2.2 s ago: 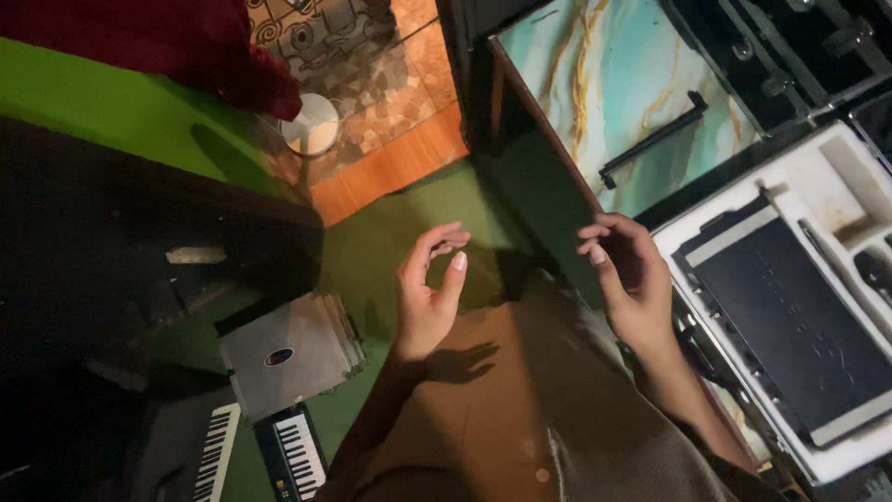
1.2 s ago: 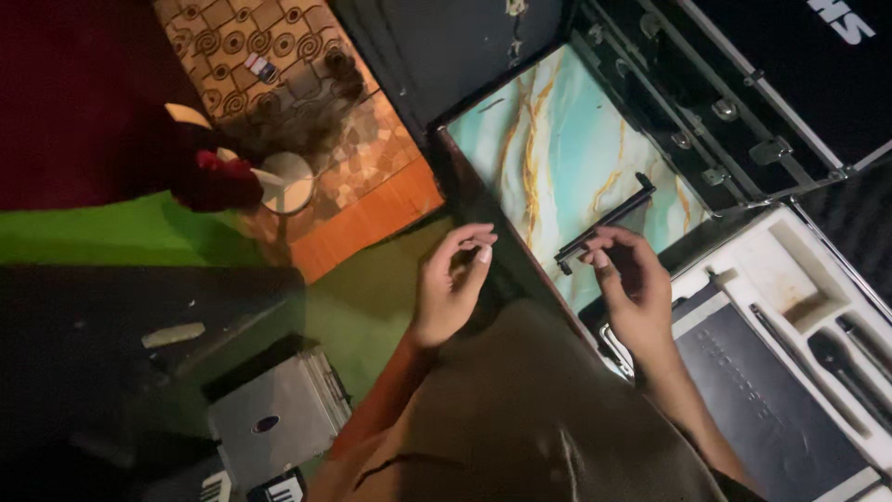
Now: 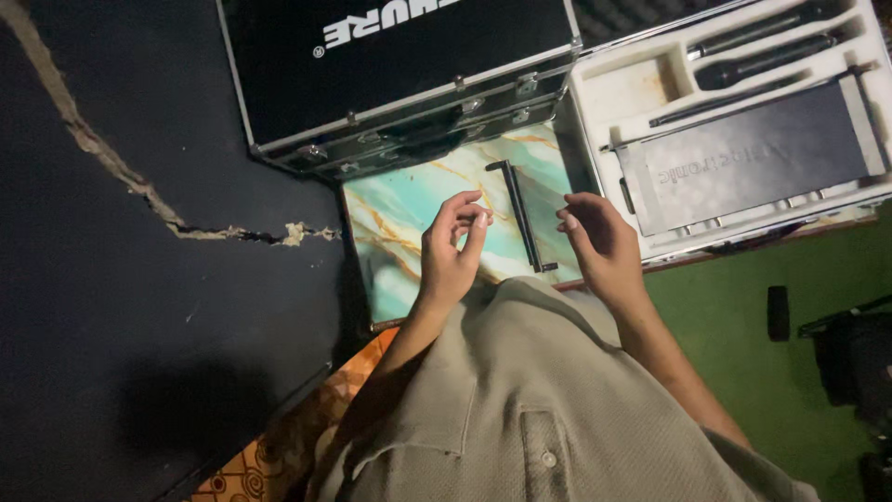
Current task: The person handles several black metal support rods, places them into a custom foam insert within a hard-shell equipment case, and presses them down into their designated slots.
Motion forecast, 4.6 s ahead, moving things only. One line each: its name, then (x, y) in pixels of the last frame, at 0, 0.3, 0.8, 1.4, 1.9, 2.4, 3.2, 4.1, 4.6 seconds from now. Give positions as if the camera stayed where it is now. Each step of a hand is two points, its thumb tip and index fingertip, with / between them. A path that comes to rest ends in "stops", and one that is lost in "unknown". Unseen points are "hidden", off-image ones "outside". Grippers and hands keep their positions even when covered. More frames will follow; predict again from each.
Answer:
black rod antenna with angled connector: (520, 215) (520, 215) (518, 215) (520, 216) (517, 210) (550, 218) (611, 206) (657, 212) (664, 221)
left hand: (482, 218)/(480, 196) (503, 215)/(499, 204) (524, 233)/(518, 227) (518, 237)/(516, 226) (521, 218)/(525, 218) (501, 206)/(494, 189) (545, 238)/(527, 215) (600, 254)/(593, 236) (615, 267)/(609, 258)
right hand: (567, 221)/(568, 201) (545, 217)/(547, 207) (521, 245)/(526, 234) (518, 239)/(529, 238) (533, 251)/(542, 243) (601, 236)/(603, 233) (669, 190)/(657, 186) (721, 186)/(703, 186) (731, 183)/(714, 188)

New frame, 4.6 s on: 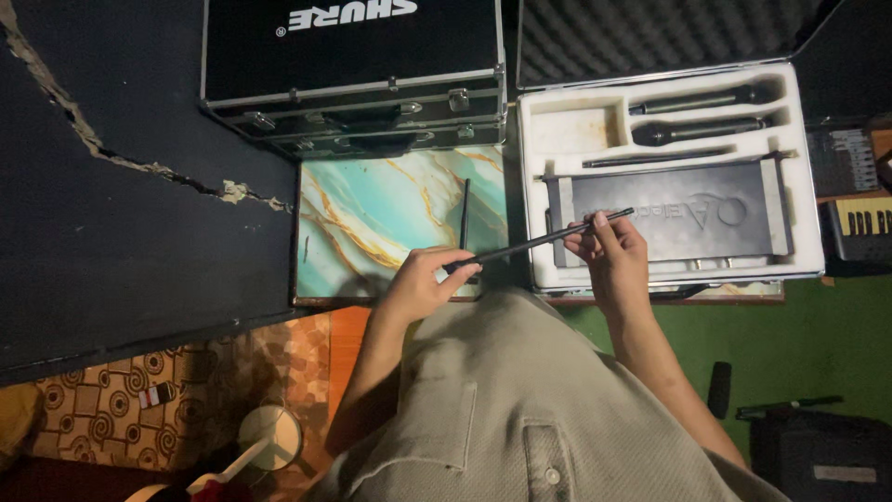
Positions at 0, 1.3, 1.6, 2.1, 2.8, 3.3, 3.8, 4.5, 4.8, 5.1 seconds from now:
black rod antenna with angled connector: (539, 240) (516, 259) (526, 279) (579, 291) (694, 329) (648, 224) (631, 209) (734, 219) (711, 226) (692, 207)
left hand: (473, 267)/(475, 260) (450, 235)/(465, 233) (472, 253)/(487, 249) (545, 269)/(557, 265) (695, 327)/(703, 322) (669, 225)/(674, 227) (651, 199)/(655, 202) (748, 221)/(737, 211) (710, 221)/(701, 211) (669, 210)/(666, 204)
right hand: (602, 216)/(591, 219) (576, 283)/(579, 281) (590, 315)/(583, 310) (651, 332)/(641, 326) (780, 384)/(763, 376) (741, 312)/(726, 303) (694, 241)/(681, 237) (791, 206)/(793, 195) (782, 223)/(783, 214) (769, 214)/(763, 195)

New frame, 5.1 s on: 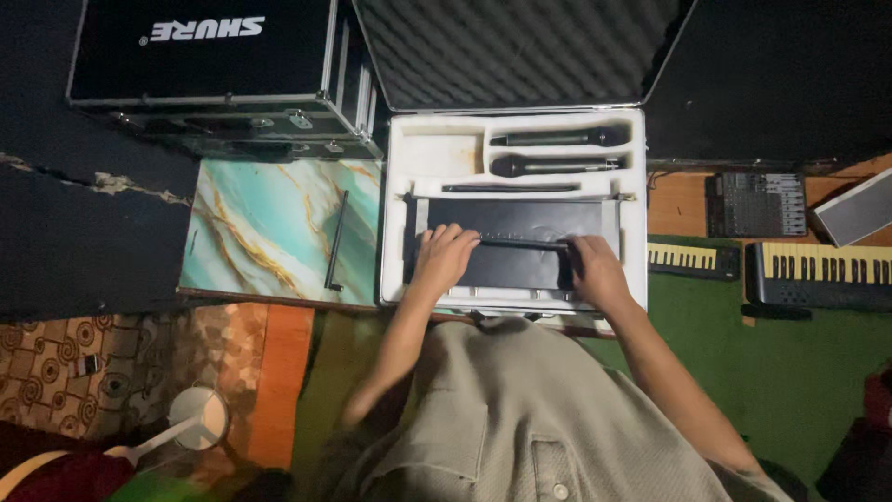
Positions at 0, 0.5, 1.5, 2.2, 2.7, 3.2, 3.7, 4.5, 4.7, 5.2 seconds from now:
black rod antenna with angled connector: (513, 243) (513, 194) (512, 192) (516, 193) (509, 189) stops
left hand: (475, 244)/(475, 238) (467, 199)/(468, 191) (470, 191)/(466, 184) (471, 191)/(468, 185) (467, 191)/(462, 179) (465, 216)/(455, 194) (367, 315)/(368, 292) (172, 407)/(161, 377) (162, 407)/(147, 379) (171, 346)/(173, 323)
right hand: (573, 258)/(569, 239) (555, 208)/(557, 188) (555, 199)/(563, 179) (556, 204)/(558, 185) (555, 207)/(560, 187) (554, 208)/(561, 191) (491, 281)/(496, 254) (305, 348)/(301, 317) (284, 340)/(281, 308) (262, 284)/(253, 259)

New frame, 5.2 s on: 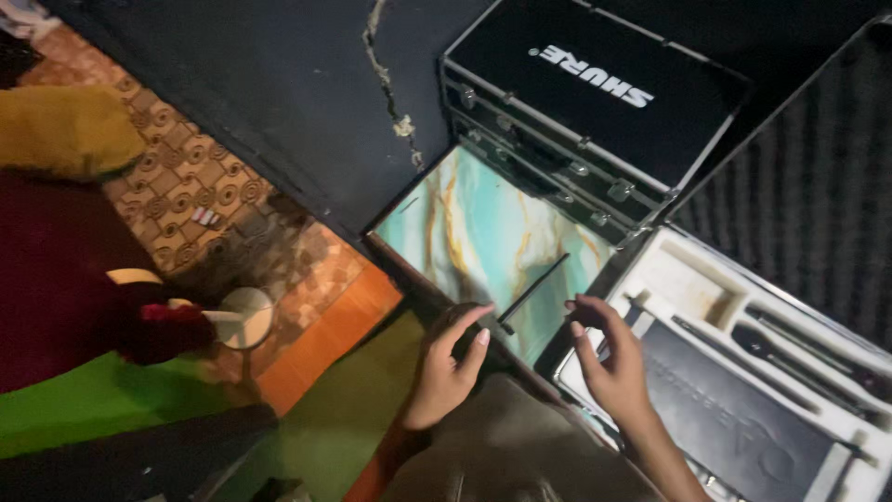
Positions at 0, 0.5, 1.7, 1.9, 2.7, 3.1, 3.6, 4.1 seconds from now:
black rod antenna with angled connector: (532, 290) (532, 290) (532, 290) (532, 288) (508, 277) (495, 260) (489, 242) (481, 237)
left hand: (484, 333)/(488, 311) (501, 258)/(509, 241) (510, 275)/(527, 274) (493, 294)/(512, 297) (499, 299)/(514, 293) (503, 272)/(514, 268) (505, 240)/(514, 236) (497, 236)/(507, 228)
right hand: (575, 327)/(581, 300) (571, 299)/(586, 274) (526, 292)/(542, 280) (507, 313)/(520, 302) (499, 306)/(510, 310) (517, 284)/(527, 284) (521, 254)/(534, 251) (510, 260)/(522, 253)

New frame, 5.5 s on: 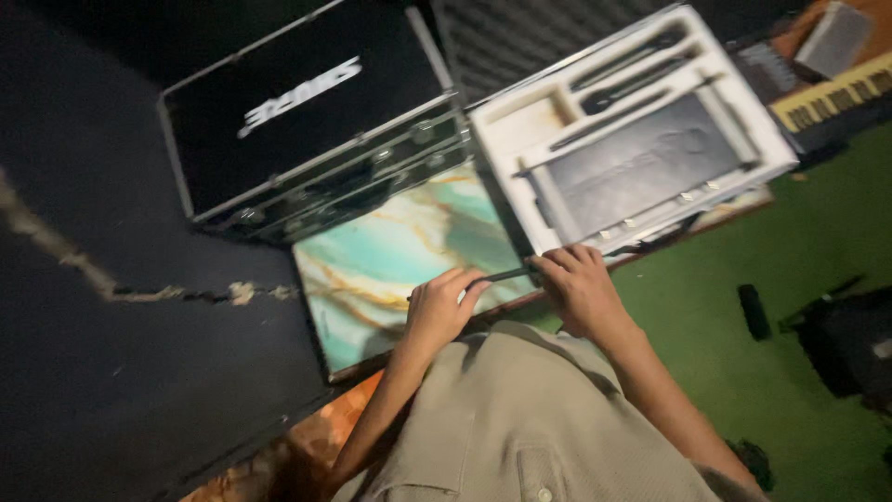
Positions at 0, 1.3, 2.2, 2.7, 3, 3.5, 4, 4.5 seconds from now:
black rod antenna with angled connector: (488, 280) (799, 286) (715, 146) (707, 143) (683, 127) (635, 100) (637, 98) (638, 93)
left hand: (486, 284)/(481, 278) (774, 277)/(766, 270) (693, 146)/(684, 143) (681, 159)/(671, 157) (658, 144)/(649, 141) (608, 117)/(603, 112) stops
right hand: (548, 288)/(532, 259) (836, 316)/(845, 302) (751, 157)/(749, 148) (757, 123)/(746, 105) (726, 106)/(719, 98) (669, 94)/(663, 78) (670, 88)/(670, 66) (670, 85)/(668, 77)

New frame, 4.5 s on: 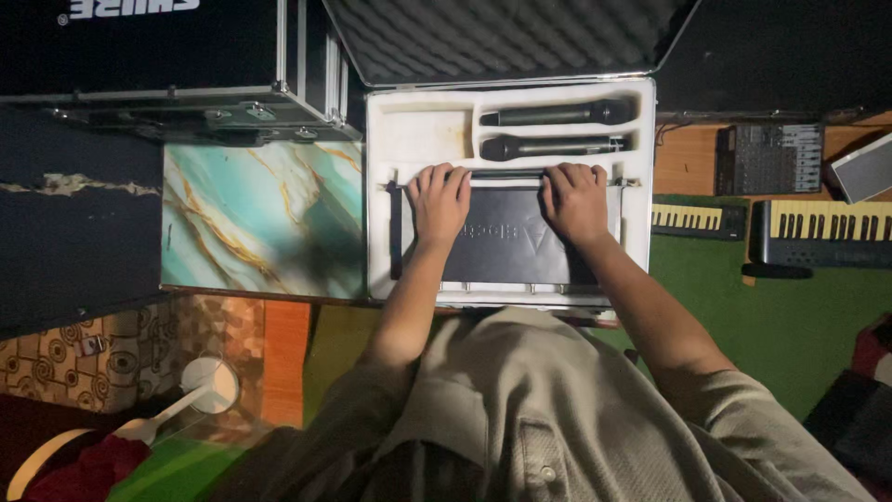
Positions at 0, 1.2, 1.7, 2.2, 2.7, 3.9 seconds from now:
black rod antenna with angled connector: (507, 174) (506, 178) (508, 185) (506, 203) stops
left hand: (468, 178)/(463, 170) (470, 180)/(465, 175) (470, 191)/(467, 179) (479, 266)/(470, 236) (474, 314)/(463, 271) (495, 351)/(521, 328)
right hand: (546, 181)/(548, 171) (542, 195)/(545, 176) (546, 200)/(548, 182) (566, 271)/(582, 227) (605, 330)/(627, 279) (563, 444)/(587, 428)

